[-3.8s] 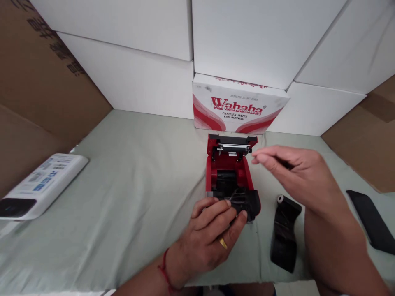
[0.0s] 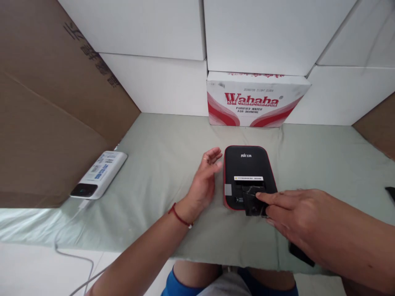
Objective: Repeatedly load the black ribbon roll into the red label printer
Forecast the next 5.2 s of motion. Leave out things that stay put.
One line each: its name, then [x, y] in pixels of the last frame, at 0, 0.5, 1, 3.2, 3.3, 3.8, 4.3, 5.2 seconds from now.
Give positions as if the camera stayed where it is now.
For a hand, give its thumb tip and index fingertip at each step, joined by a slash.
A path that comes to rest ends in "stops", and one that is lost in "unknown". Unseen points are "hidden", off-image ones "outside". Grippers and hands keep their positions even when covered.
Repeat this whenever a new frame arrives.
black ribbon roll: [254, 201] [249, 188] [245, 175] [253, 202] [250, 195] [242, 172] [247, 169] [248, 199]
left hand: [221, 162]/[217, 149] [230, 187]/[221, 143] [229, 188]/[225, 146] [229, 185]/[228, 147] [228, 185]/[228, 147] [228, 184]/[225, 146] [216, 144]/[226, 123] [237, 180]/[248, 180]

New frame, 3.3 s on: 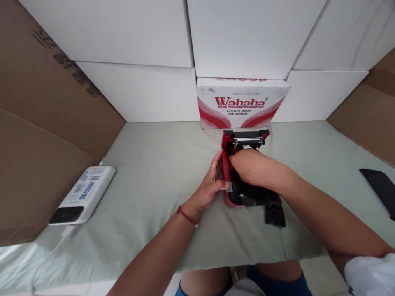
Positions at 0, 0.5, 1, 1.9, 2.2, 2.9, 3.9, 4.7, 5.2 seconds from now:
black ribbon roll: [252, 192] [242, 170] [238, 169] [240, 201] [238, 200] [239, 170] [308, 168] [294, 212] [294, 212]
black ribbon roll: [275, 214] [275, 214] [275, 214] [275, 214] [275, 214] [275, 214] [275, 214] [293, 205] [244, 170]
left hand: [231, 185]/[225, 149] [230, 184]/[222, 148] [217, 146]/[223, 125] [239, 179]/[249, 177] [231, 184]/[217, 144] [231, 181]/[219, 150] [231, 181]/[223, 151] [230, 183]/[223, 152] [230, 184]/[224, 152]
right hand: [240, 166]/[236, 172] [260, 204]/[253, 187] [263, 205]/[256, 195] [262, 214]/[256, 201] [269, 205]/[257, 200] [265, 201]/[260, 196] [342, 164]/[336, 156] [294, 205]/[284, 203] [245, 164]/[239, 163]

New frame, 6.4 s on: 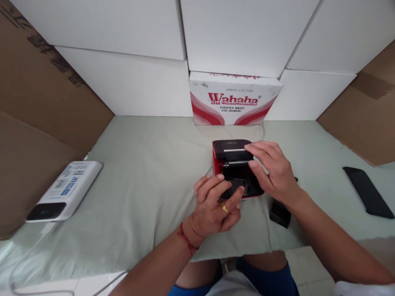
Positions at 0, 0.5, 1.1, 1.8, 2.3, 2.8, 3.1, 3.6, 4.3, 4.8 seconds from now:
black ribbon roll: [281, 210] [281, 210] [281, 210] [281, 210] [281, 210] [281, 210] [281, 210] [290, 201] [233, 163] [232, 167]
black ribbon roll: [235, 174] [238, 176] [236, 186] [234, 166] [244, 164] [282, 165] [268, 193] stops
left hand: [232, 203]/[243, 192] [214, 182]/[224, 163] [220, 180]/[207, 146] [221, 180]/[213, 149] [220, 179]/[215, 149] stops
right hand: [252, 161]/[241, 150] [264, 174]/[248, 173] [244, 204]/[237, 189] [244, 185]/[237, 173] [305, 142]/[302, 134] [302, 163]/[293, 159] [296, 187]/[287, 186] [289, 196]/[281, 188] [237, 161]/[233, 161] [229, 159]/[229, 161]

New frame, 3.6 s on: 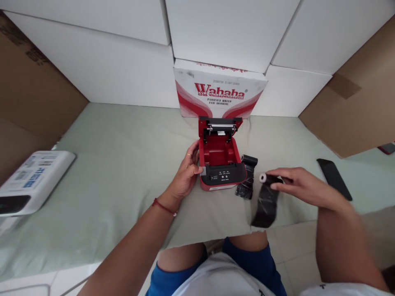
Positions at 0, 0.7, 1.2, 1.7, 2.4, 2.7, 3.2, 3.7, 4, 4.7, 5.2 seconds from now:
black ribbon roll: [269, 188] [214, 154] [215, 158] [214, 155] [220, 173] [220, 173] [217, 178] [217, 154] [217, 158] [275, 179] [269, 199]
left hand: [202, 167]/[200, 140] [203, 167]/[201, 140] [204, 167]/[199, 139] [221, 192]/[233, 183] [200, 180]/[203, 154] [201, 170]/[200, 150] [203, 171]/[187, 137] [203, 172]/[197, 141] [204, 173]/[199, 142] [204, 168]/[199, 141] [204, 169]/[199, 142]
right hand: [268, 183]/[262, 177] [221, 151]/[218, 152] [214, 150]/[214, 152] [242, 120]/[241, 110] [247, 166]/[232, 160] [245, 167]/[235, 160] [227, 201]/[221, 180] [226, 149]/[221, 156] [216, 151]/[215, 153] [274, 167]/[272, 167] [246, 159]/[243, 155]

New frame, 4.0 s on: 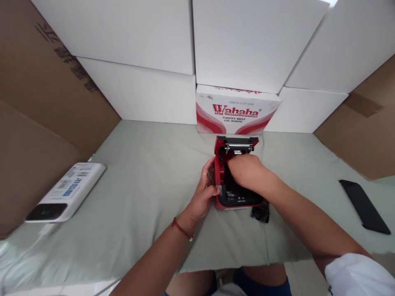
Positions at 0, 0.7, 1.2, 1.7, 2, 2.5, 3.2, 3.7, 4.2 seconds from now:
black ribbon roll: [231, 176] [293, 202] [288, 225] stops
black ribbon roll: [260, 212] [260, 212] [263, 190] [271, 186] [236, 176] [231, 172] [232, 174] [236, 176] [237, 180]
left hand: [220, 191]/[215, 159] [220, 187]/[215, 158] [220, 188]/[215, 159] [220, 189]/[216, 160] [220, 189]/[216, 160] [220, 199]/[213, 173] [237, 210]/[244, 207] [239, 194]/[235, 164] [244, 214]/[252, 205]
right hand: [231, 169]/[229, 170] [291, 188]/[289, 188] [260, 177]/[257, 172] [279, 188]/[266, 179] [236, 172]/[232, 169] [228, 171]/[225, 165] [250, 153]/[248, 137] [251, 154]/[249, 140] [258, 167]/[249, 156]

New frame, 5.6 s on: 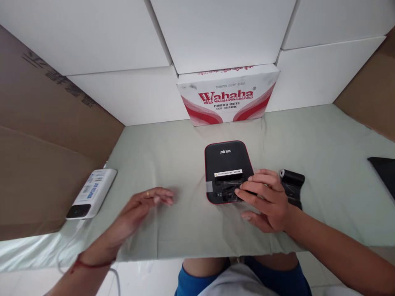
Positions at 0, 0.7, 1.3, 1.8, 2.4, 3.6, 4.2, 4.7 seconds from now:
black ribbon roll: [293, 186] [293, 186] [293, 186] [293, 186] [293, 186] [293, 186] [292, 193] [291, 226]
black ribbon roll: [229, 189] [229, 189] [225, 169] [228, 169] [232, 169] [278, 179] [266, 203] [266, 203]
left hand: [163, 197]/[171, 196] [209, 180]/[197, 146] [213, 185]/[209, 149] [213, 184]/[209, 149] [214, 186]/[213, 150] stops
right hand: [244, 217]/[234, 196] [245, 207]/[234, 199] [238, 167]/[229, 160] [235, 165]/[231, 163] [236, 169]/[234, 167] [281, 168]/[274, 164] [293, 178]/[289, 170] [299, 213]/[277, 200]

